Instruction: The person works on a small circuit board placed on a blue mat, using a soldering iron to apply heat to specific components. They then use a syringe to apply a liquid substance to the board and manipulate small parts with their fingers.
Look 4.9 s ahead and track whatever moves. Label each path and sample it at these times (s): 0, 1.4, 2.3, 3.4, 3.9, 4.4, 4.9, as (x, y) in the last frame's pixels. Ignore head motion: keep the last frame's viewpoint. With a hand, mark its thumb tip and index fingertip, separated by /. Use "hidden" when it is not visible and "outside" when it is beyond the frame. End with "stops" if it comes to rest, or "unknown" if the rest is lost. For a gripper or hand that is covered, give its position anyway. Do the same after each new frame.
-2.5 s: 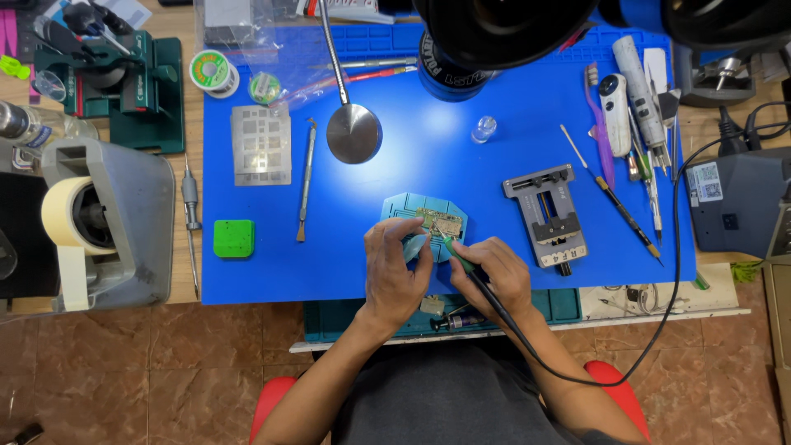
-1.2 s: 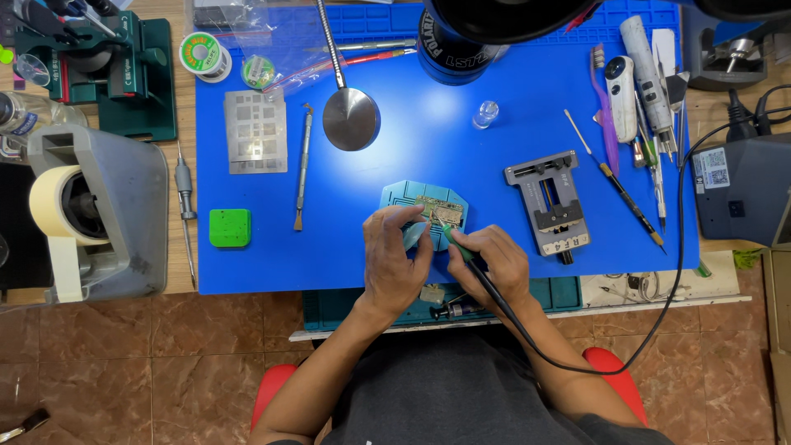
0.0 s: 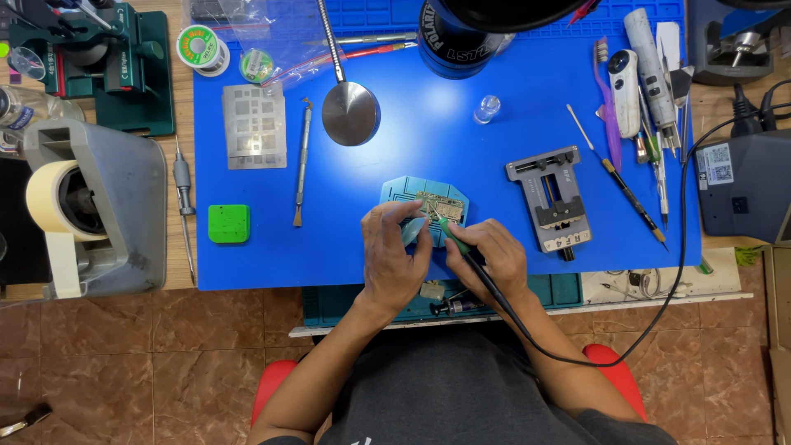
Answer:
green-handled soldering iron: (467, 253) outside outside outside outside outside hidden
cotton swab: (580, 126) (580, 126) (580, 126) (607, 197) (596, 188) (619, 189) (496, 187)
small clear bottle: (487, 110) (487, 110) (487, 110) (487, 110) (487, 110) (434, 185) (401, 206)
left hand: (423, 222)/(420, 203) (362, 188)/(350, 176) (342, 193)/(329, 190) (447, 266)/(423, 189) (475, 156)/(457, 110) (453, 200)/(444, 171) (407, 216)/(406, 192)
right hand: (445, 238)/(449, 228) outside outside (529, 260)/(587, 198) (592, 209)/(583, 176) (549, 229)/(608, 187) (492, 200)/(476, 195)

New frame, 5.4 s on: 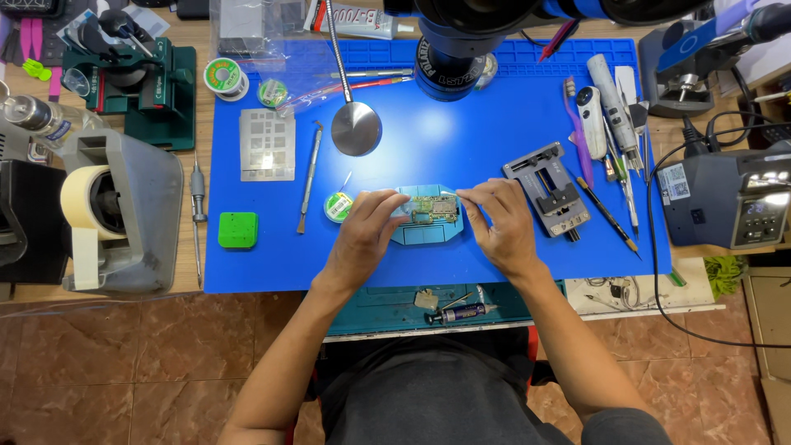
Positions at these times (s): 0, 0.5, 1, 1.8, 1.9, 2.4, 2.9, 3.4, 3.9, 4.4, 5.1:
cotton swab: (450, 192) (442, 200) (435, 205) (434, 204) (434, 206) (436, 203) (437, 205) (432, 208) (432, 203) stops
right hand: (464, 196)/(459, 188) (458, 201)/(454, 197) (450, 203)/(446, 202) (447, 205)/(446, 202) (447, 206)/(445, 205) (449, 204)/(447, 203) (448, 205)/(445, 202) (445, 205)/(442, 204) (445, 204)/(442, 201) (444, 205)/(440, 202) (451, 203)/(448, 201)

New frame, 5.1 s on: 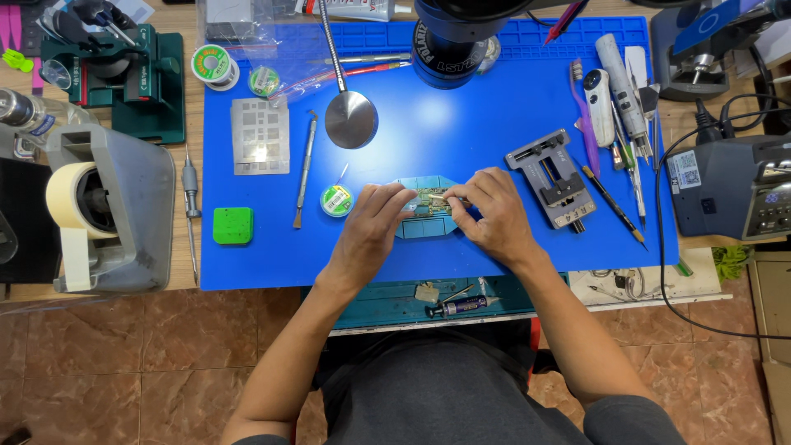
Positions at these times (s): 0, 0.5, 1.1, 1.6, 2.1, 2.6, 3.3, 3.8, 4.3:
cotton swab: (438, 197) (439, 198) (434, 196) (431, 204) (430, 196) (430, 199) (437, 203) (469, 193) (479, 158)
small clear bottle: (408, 204) (400, 202) (396, 201) (394, 200) (391, 204) (391, 200) (385, 203) (395, 193) (394, 243)
teal octagonal pad: (423, 208) (423, 208) (423, 208) (423, 208) (423, 208) (423, 208) (423, 208) (423, 208) (429, 224)
left hand: (408, 210)/(417, 191) (402, 208)/(407, 188) (400, 206)/(403, 186) (400, 206)/(401, 185) (402, 209)/(400, 186) (401, 206)/(398, 186) (399, 208)/(392, 186) (406, 204)/(400, 181) (401, 250)/(395, 229)
right hand: (451, 195)/(448, 193) (450, 196)/(448, 195) (449, 196)/(444, 194) (443, 201)/(439, 200) (444, 196)/(441, 195) (442, 199)/(441, 197) (448, 198)/(446, 200) (483, 205)/(465, 201) (446, 200)/(473, 150)

